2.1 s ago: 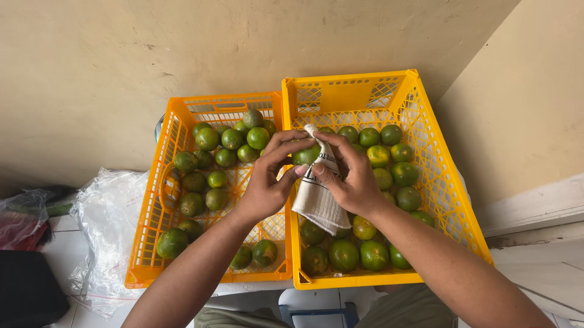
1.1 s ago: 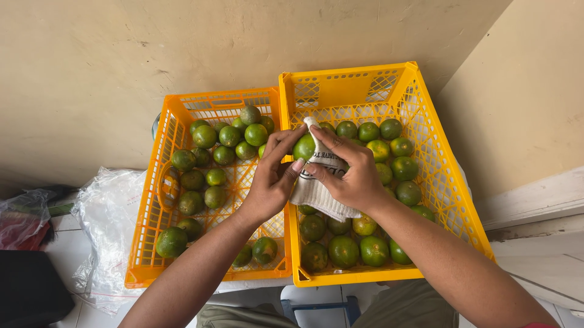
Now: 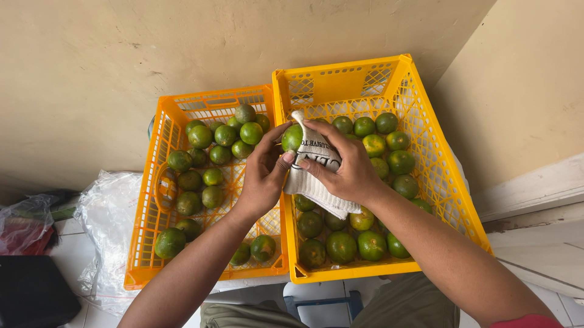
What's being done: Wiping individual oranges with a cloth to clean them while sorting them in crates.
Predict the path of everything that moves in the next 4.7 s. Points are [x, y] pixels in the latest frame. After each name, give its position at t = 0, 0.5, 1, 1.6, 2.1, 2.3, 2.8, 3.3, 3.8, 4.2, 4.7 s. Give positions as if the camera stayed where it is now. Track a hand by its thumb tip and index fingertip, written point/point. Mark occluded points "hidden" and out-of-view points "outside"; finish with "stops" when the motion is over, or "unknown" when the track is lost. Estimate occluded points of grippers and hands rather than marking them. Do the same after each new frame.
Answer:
green orange: [296, 140] [299, 151] [299, 148] [294, 152] [291, 157] [296, 151] [295, 147] [295, 145] [292, 148] [293, 143] [298, 145]
white cloth with black lettering: [318, 169] [321, 181] [317, 180] [315, 169] [308, 177] [315, 177] [315, 166] [318, 175] [314, 171] [314, 163] [317, 179]
left hand: [290, 152]/[289, 120] [294, 158]/[306, 131] [293, 154]/[303, 130] [274, 142]/[295, 128] [270, 141]/[280, 141] [288, 149]/[291, 140] [283, 149]/[289, 133] [292, 155]/[296, 130] [279, 140]/[291, 125] [278, 140]/[288, 128] [292, 157]/[309, 134]
right hand: [302, 161]/[305, 122] [305, 147]/[300, 135] [304, 162]/[312, 131] [305, 171]/[306, 138] [289, 183]/[296, 144] [296, 169]/[302, 139] [298, 170]/[305, 136] [301, 169]/[308, 136] [300, 168]/[307, 138] [300, 163]/[305, 134] [305, 167]/[314, 133]

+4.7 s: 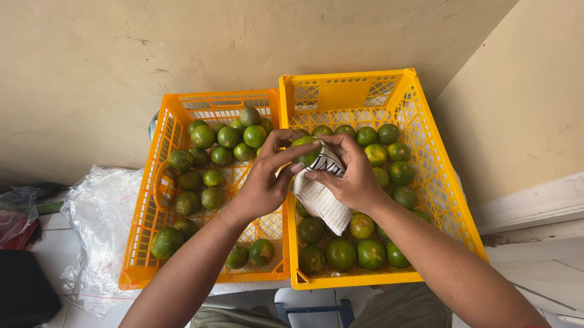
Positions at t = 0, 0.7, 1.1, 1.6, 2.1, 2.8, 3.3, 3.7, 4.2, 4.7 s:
green orange: [306, 151] [306, 156] [297, 159] [301, 156] [300, 153] [302, 151] [304, 153] [302, 152] [296, 160] [298, 149]
white cloth with black lettering: [322, 186] [321, 188] [316, 178] [318, 179] [320, 177] [323, 176] [322, 188] [321, 180] [313, 174] [320, 167]
left hand: [300, 163]/[319, 142] [298, 163]/[315, 136] [280, 145]/[296, 138] [289, 149]/[305, 135] [301, 160]/[303, 130] [299, 162]/[299, 133] [301, 160]/[311, 134] [291, 153]/[300, 139] [280, 143]/[295, 142] [290, 151]/[293, 147]
right hand: [311, 174]/[321, 140] [307, 177]/[319, 146] [299, 182]/[314, 149] [298, 180]/[313, 146] [302, 176]/[305, 139] [305, 177]/[316, 135] [309, 173]/[315, 142] [307, 173]/[319, 140] [299, 182]/[309, 148] [303, 172]/[312, 141]

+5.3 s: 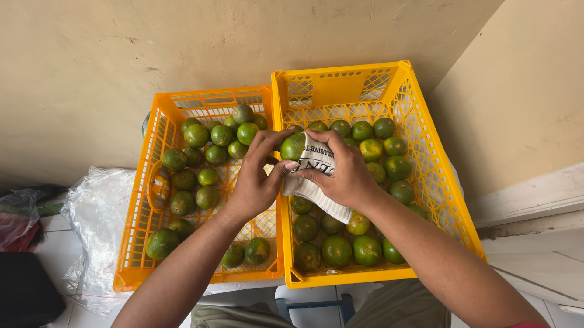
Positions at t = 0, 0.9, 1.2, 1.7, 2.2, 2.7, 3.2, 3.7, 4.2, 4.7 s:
green orange: [294, 148] [284, 163] [295, 146] [299, 147] [287, 162] [293, 150] [293, 153] [291, 150] [291, 155] [294, 151]
white cloth with black lettering: [315, 173] [304, 171] [316, 160] [317, 179] [309, 172] [316, 178] [314, 184] [313, 172] [310, 167] [311, 173]
left hand: [295, 157]/[294, 126] [268, 136]/[292, 155] [294, 153]/[294, 133] [285, 149]/[296, 123] [274, 138]/[293, 149] [298, 163]/[291, 130] [295, 155]/[296, 134] [288, 146]/[295, 131] [271, 143]/[295, 142] [286, 153]/[288, 127]
right hand: [298, 171]/[310, 135] [291, 185]/[294, 151] [301, 167]/[309, 137] [303, 170]/[314, 132] [294, 183]/[297, 148] [297, 176]/[309, 138] [299, 176]/[304, 142] [296, 174]/[305, 140] [295, 175]/[298, 143] [291, 175]/[299, 129]

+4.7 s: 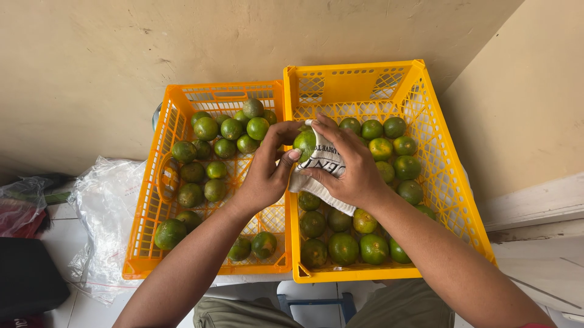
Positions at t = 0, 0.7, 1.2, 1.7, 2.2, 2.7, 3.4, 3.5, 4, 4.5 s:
white cloth with black lettering: [322, 168] [322, 172] [318, 170] [319, 162] [322, 150] [320, 156] [320, 163] [320, 164] [325, 167] [324, 161]
left hand: [297, 147]/[300, 121] [292, 143]/[298, 128] [296, 146]/[303, 126] [293, 139]/[295, 140] [302, 147]/[301, 127] [294, 140]/[299, 134] [290, 139]/[297, 132] [287, 136]/[299, 132] [288, 140]/[302, 132] [306, 156]/[303, 120]
right hand: [302, 169]/[312, 123] [325, 149]/[313, 124] [310, 166]/[311, 116] [311, 170]/[307, 124] [317, 159]/[310, 115] [316, 161]/[303, 124] [309, 172]/[306, 125] [305, 172]/[303, 126] [309, 170]/[313, 125] [308, 163]/[308, 121]

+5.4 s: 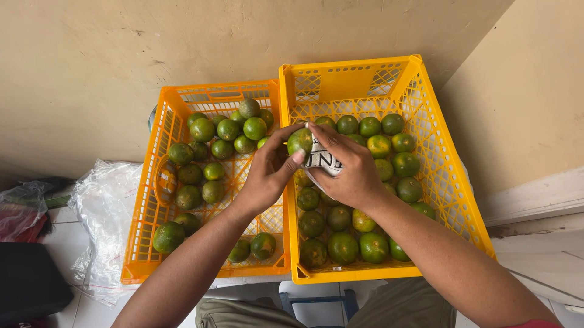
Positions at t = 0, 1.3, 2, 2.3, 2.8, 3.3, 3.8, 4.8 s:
left hand: [303, 152]/[305, 125] [296, 147]/[299, 129] [307, 153]/[300, 132] [295, 142]/[306, 130] [289, 138]/[288, 136] [300, 152]/[309, 129] [290, 138]/[297, 142] [288, 142]/[304, 133]
right hand: [309, 163]/[307, 122] [312, 159]/[311, 122] [307, 166]/[317, 119] [305, 174]/[310, 128] [303, 168]/[303, 126] [304, 172]/[313, 123] stops

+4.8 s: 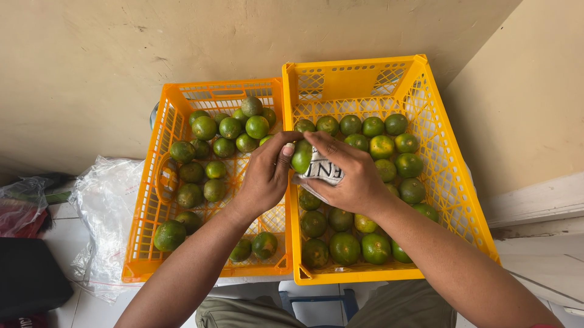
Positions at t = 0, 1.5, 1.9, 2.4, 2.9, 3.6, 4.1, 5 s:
green orange: [303, 156] [310, 141] [305, 150] [309, 140] [306, 149] [307, 143] [301, 157] [308, 150]
left hand: [291, 143]/[307, 134] [300, 145]/[305, 138] [295, 144]/[297, 135] [306, 147]/[304, 137] [294, 143]/[311, 128] [302, 146]/[302, 137] [280, 136]/[293, 136] [304, 152]/[310, 133]
right hand: [306, 174]/[301, 129] [314, 166]/[321, 120] [307, 177]/[310, 127] [309, 166]/[321, 115] [305, 175]/[314, 126] [307, 165]/[314, 124] [303, 178]/[305, 128] [308, 178]/[314, 129]

